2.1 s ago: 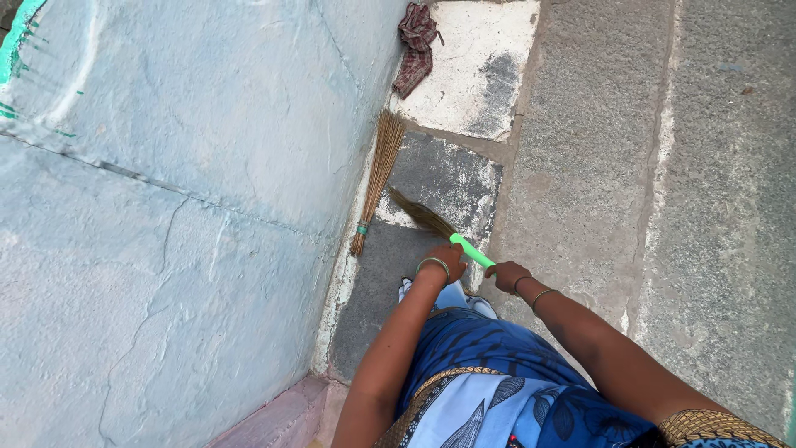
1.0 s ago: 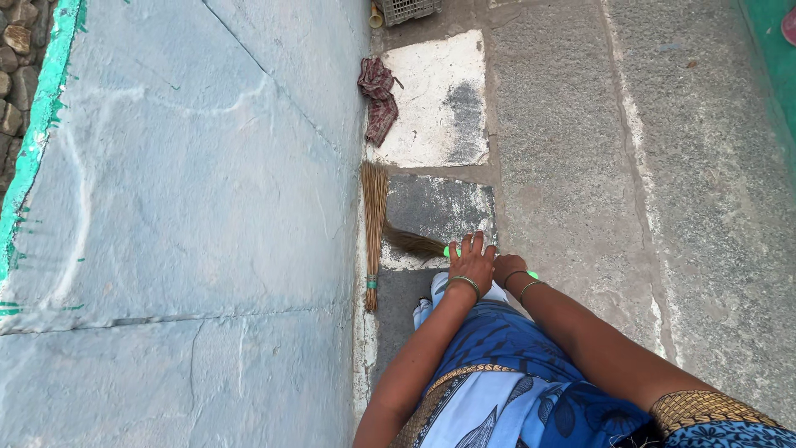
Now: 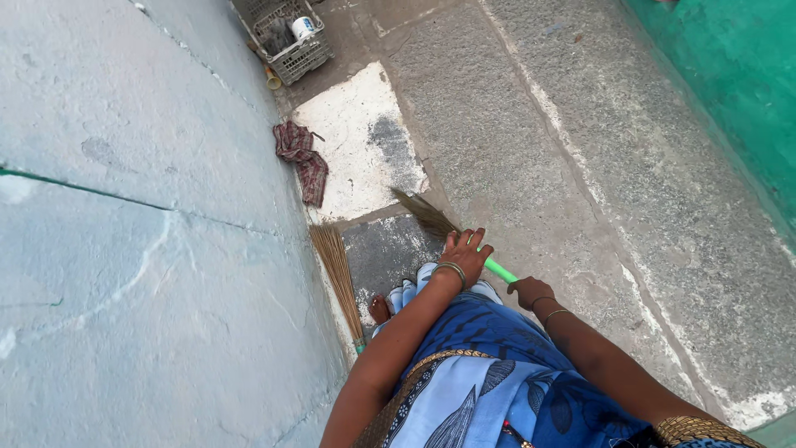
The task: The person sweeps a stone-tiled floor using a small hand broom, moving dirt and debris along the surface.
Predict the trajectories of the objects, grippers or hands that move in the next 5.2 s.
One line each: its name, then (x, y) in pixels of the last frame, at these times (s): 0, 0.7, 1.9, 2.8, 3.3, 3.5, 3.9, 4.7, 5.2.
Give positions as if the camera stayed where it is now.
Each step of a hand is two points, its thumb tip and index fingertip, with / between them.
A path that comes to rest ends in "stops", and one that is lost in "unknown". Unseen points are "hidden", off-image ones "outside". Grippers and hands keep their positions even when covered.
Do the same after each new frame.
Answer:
grass hand broom with green handle: (463, 243) (577, 255) (550, 209) (555, 229) (671, 320) (634, 333) (558, 247) (634, 319) (518, 219)
left hand: (478, 262)/(489, 251) (491, 253)/(510, 246) (495, 261)/(517, 247) (547, 306)/(577, 291) (577, 303)/(590, 302) (580, 300)/(592, 297) (556, 314)/(589, 293) (552, 288)/(568, 286) (526, 298)/(549, 281)
right hand: (523, 295)/(506, 290) (563, 348)/(592, 328) (500, 257)/(511, 256) (537, 283)/(544, 280) (601, 313)/(605, 319) (589, 314)/(589, 314) (536, 291)/(541, 288) (583, 314)/(579, 316) (508, 280)/(514, 280)

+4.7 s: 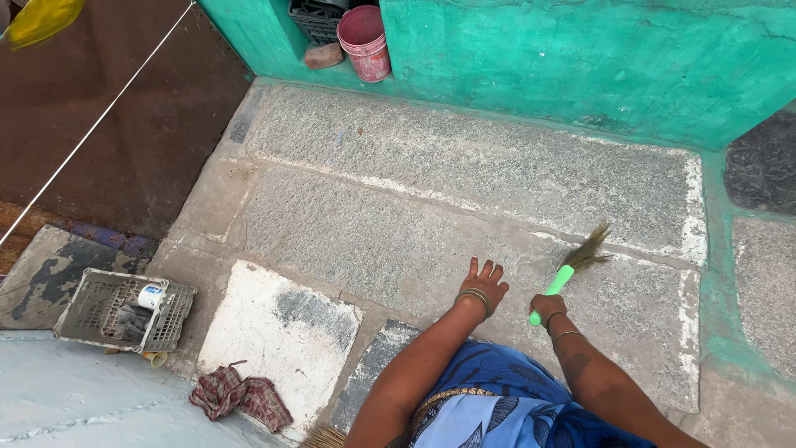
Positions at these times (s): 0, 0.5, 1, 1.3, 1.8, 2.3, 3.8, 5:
grass hand broom with green handle: (565, 274) (431, 265) (523, 254) (512, 290) (433, 232) (508, 260) (408, 197) (399, 194)
left hand: (489, 298)/(500, 287) (477, 322)/(484, 295) (472, 301)/(482, 293) (473, 302)/(478, 291) (450, 287)/(460, 274) (443, 272)/(454, 262) (356, 201)/(366, 195) (312, 176)/(328, 167)
right hand: (531, 298)/(531, 302) (459, 317)/(465, 313) (492, 291)/(493, 293) (485, 299)/(487, 299) (459, 285)/(465, 265) (486, 264)/(491, 264) (392, 212)/(395, 213) (381, 192)/(383, 193)

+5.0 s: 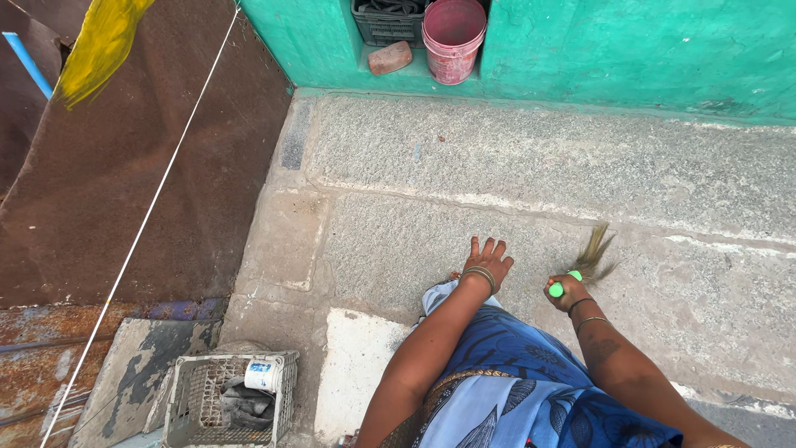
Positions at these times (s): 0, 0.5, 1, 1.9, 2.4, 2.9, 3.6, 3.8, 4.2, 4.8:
grass hand broom with green handle: (575, 275) (541, 206) (487, 179) (510, 236) (468, 256) (485, 299) (453, 239) (448, 262) (450, 211) (378, 219)
left hand: (494, 276)/(509, 261) (481, 236)/(495, 223) (481, 234)/(491, 218) (486, 272)/(490, 253) (511, 291)/(506, 271) (511, 297)/(512, 275) (495, 271)/(500, 248) (500, 266)/(497, 239) (449, 245)/(458, 227) (411, 208)/(417, 190)
right hand: (548, 272)/(551, 273) (512, 225)/(514, 226) (499, 228)/(503, 218) (536, 282)/(537, 273) (546, 304)/(526, 296) (545, 287)/(546, 286) (530, 268)/(516, 266) (518, 269)/(506, 272) (496, 229)/(488, 231) (425, 221)/(424, 221)

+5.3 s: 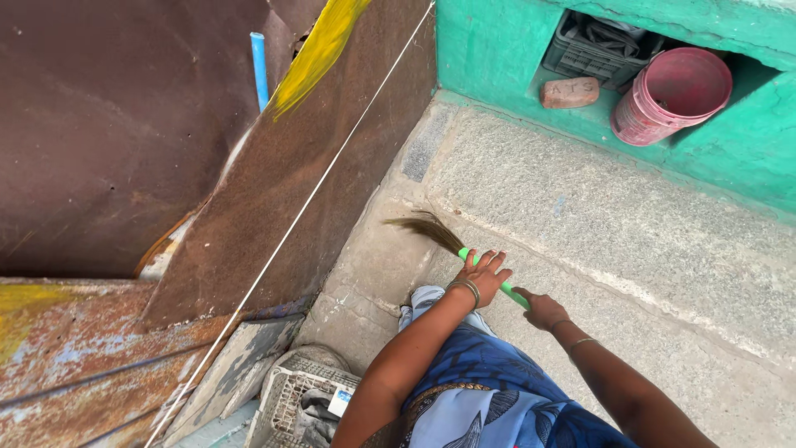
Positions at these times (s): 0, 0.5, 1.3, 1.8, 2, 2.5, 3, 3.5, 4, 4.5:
grass hand broom with green handle: (466, 254) (530, 240) (451, 224) (496, 302) (473, 270) (461, 233) (497, 295) (455, 225) (538, 281) (473, 233)
left hand: (488, 284)/(509, 272) (474, 263)/(500, 263) (428, 275)/(452, 278) (423, 281)/(444, 281) (423, 283)/(444, 285) (419, 287)/(438, 292) (431, 277)/(452, 277) (446, 282)/(465, 281) (449, 276)/(469, 276) (456, 280)/(473, 279)
right hand: (524, 314)/(512, 288) (526, 320)/(540, 307) (459, 309)/(477, 287) (467, 336)/(468, 342) (451, 319)/(450, 324) (430, 303)/(454, 291) (461, 297)/(464, 301) (449, 291)/(458, 281) (495, 293)/(496, 296) (460, 289)/(472, 280)

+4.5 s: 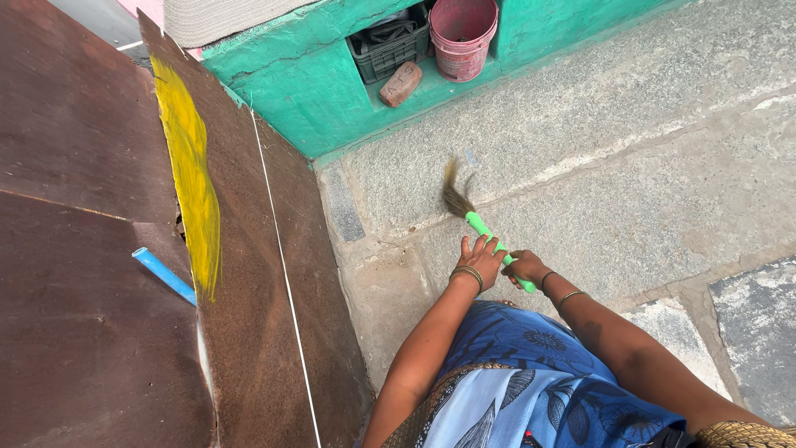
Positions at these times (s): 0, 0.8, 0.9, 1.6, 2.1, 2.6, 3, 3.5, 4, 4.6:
grass hand broom with green handle: (474, 220) (575, 196) (557, 192) (523, 139) (548, 128) (444, 134) (434, 141) (436, 151) (448, 157) (458, 181)
left hand: (491, 265)/(504, 254) (510, 234)/(521, 221) (508, 232)/(518, 218) (495, 216)/(503, 203) (460, 197)/(468, 185) (436, 184)/(444, 172) (438, 183)/(446, 174) (442, 194)/(450, 184) (450, 193)/(458, 182) (466, 197)/(469, 183)
right hand: (500, 272)/(503, 258) (555, 225)/(558, 228) (550, 233)/(554, 236) (547, 205)/(555, 186) (534, 159)/(541, 162) (478, 172)/(479, 170) (522, 163)/(499, 150) (489, 168)/(483, 162) (542, 167)/(517, 158) (520, 175)/(505, 172)

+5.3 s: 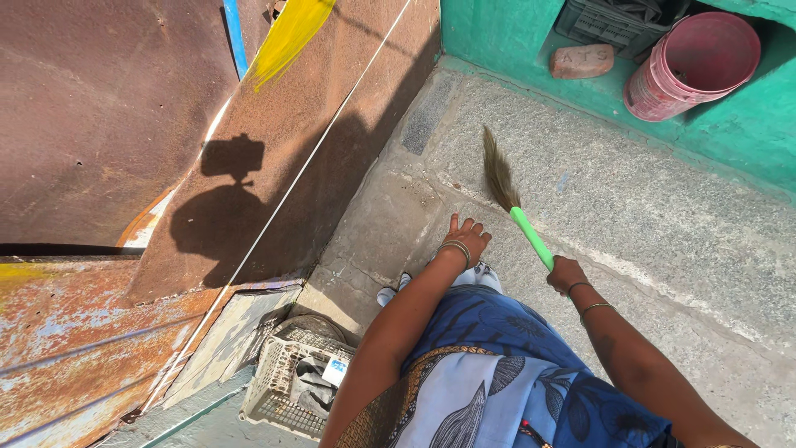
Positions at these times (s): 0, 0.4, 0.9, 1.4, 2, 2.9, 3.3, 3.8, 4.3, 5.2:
grass hand broom with green handle: (519, 217) (464, 224) (494, 249) (447, 242) (446, 229) (420, 280) (474, 324) outside (507, 415) outside
left hand: (472, 250)/(485, 237) (449, 245)/(463, 233) (435, 260)/(451, 252) (426, 269)/(445, 260) (426, 271)/(443, 260) (409, 322)/(427, 317) (434, 368)/(459, 367) outside outside outside
right hand: (552, 275)/(552, 270) (519, 285)/(512, 263) (517, 322)/(518, 308) (486, 331)/(493, 301) (485, 283)/(484, 270) (427, 355)/(432, 341) (442, 418)/(474, 399) outside outside outside

